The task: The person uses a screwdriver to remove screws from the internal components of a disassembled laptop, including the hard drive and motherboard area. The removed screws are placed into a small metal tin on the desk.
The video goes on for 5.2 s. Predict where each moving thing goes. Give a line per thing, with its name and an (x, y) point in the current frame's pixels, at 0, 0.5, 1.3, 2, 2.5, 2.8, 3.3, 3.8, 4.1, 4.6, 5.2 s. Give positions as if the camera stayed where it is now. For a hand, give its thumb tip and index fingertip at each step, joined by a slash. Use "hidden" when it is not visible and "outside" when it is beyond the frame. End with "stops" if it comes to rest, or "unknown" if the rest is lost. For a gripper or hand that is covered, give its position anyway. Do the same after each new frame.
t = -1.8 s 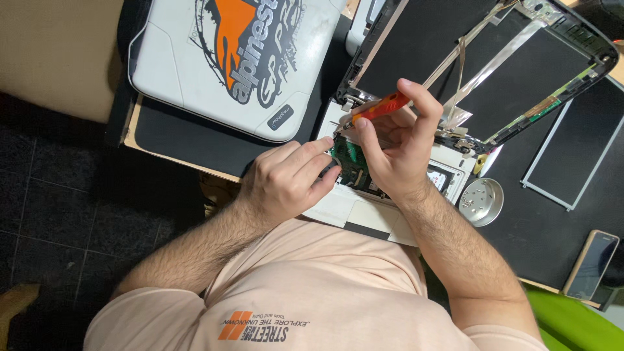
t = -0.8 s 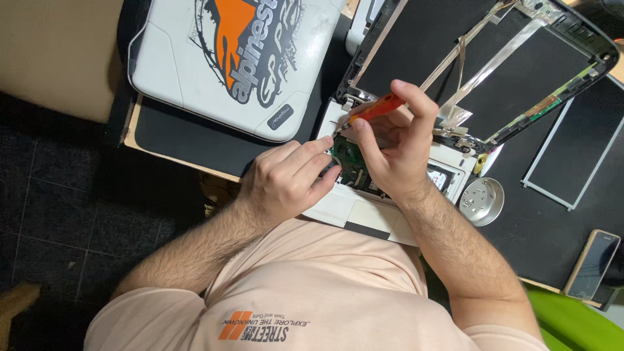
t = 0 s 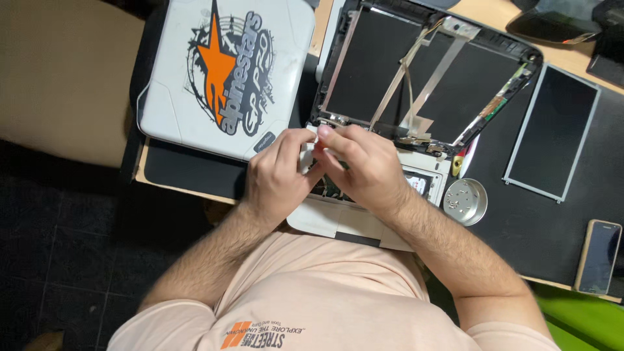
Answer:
left hand: (324, 147)/(316, 142) (316, 149)/(313, 159) (314, 150)/(318, 152) (312, 147)/(321, 146) (318, 144)/(324, 146) (321, 149)/(317, 158) (326, 144)/(328, 143) (323, 146)/(322, 145) (320, 149)/(321, 148) (320, 149)/(320, 153) (318, 145)/(320, 147)
right hand: (322, 148)/(318, 131) (311, 151)/(312, 146) (315, 149)/(318, 141) (316, 145)/(325, 145) (318, 146)/(322, 140) (320, 146)/(319, 134) (316, 150)/(321, 142) (317, 149)/(321, 140) (321, 147)/(319, 133) (318, 149)/(319, 142) (319, 146)/(325, 137)

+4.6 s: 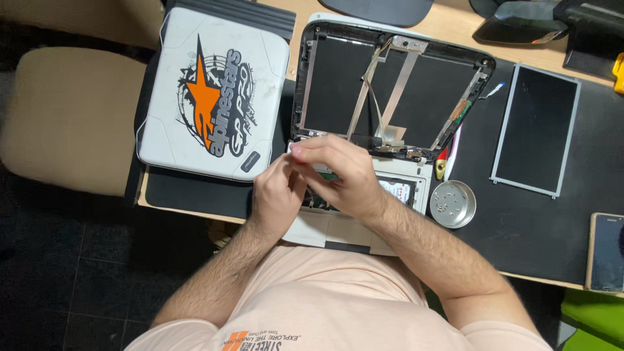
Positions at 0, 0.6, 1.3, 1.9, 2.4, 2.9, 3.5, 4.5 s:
red and orange screwdriver: (297, 159) (301, 159) (300, 162) (300, 158) (324, 176) (364, 218) (373, 228) (370, 225)
left hand: (301, 163)/(302, 168) (300, 160)/(302, 162) (302, 162)/(301, 170) (303, 160)/(302, 166) (311, 177)/(319, 167) (340, 217)/(344, 215) (350, 228)/(354, 225) (347, 226)/(350, 224)
right hand: (292, 163)/(290, 156) (295, 161)/(297, 152) (289, 160)/(287, 151) (294, 161)/(291, 150) (329, 185)/(340, 171) (377, 223)/(387, 223) (393, 234)/(404, 237) (399, 225)/(395, 223)

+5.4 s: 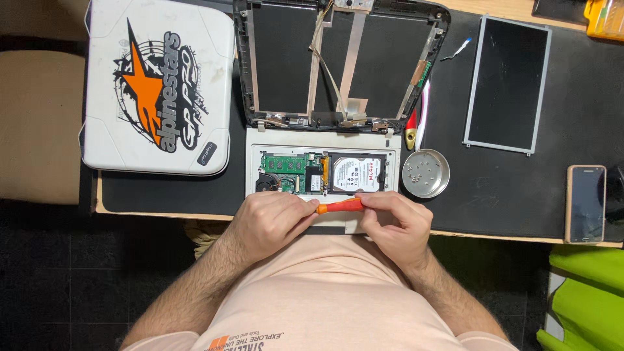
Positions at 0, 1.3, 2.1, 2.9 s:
red and orange screwdriver: (339, 206) (323, 217) (316, 218) (407, 195)
left hand: (317, 211)/(318, 209) (303, 220)/(308, 215) (303, 219)/(305, 216) (279, 209)/(280, 210)
right hand: (368, 203)/(361, 202) (335, 221)/(329, 212) (324, 220)/(320, 217) (399, 206)/(392, 209)

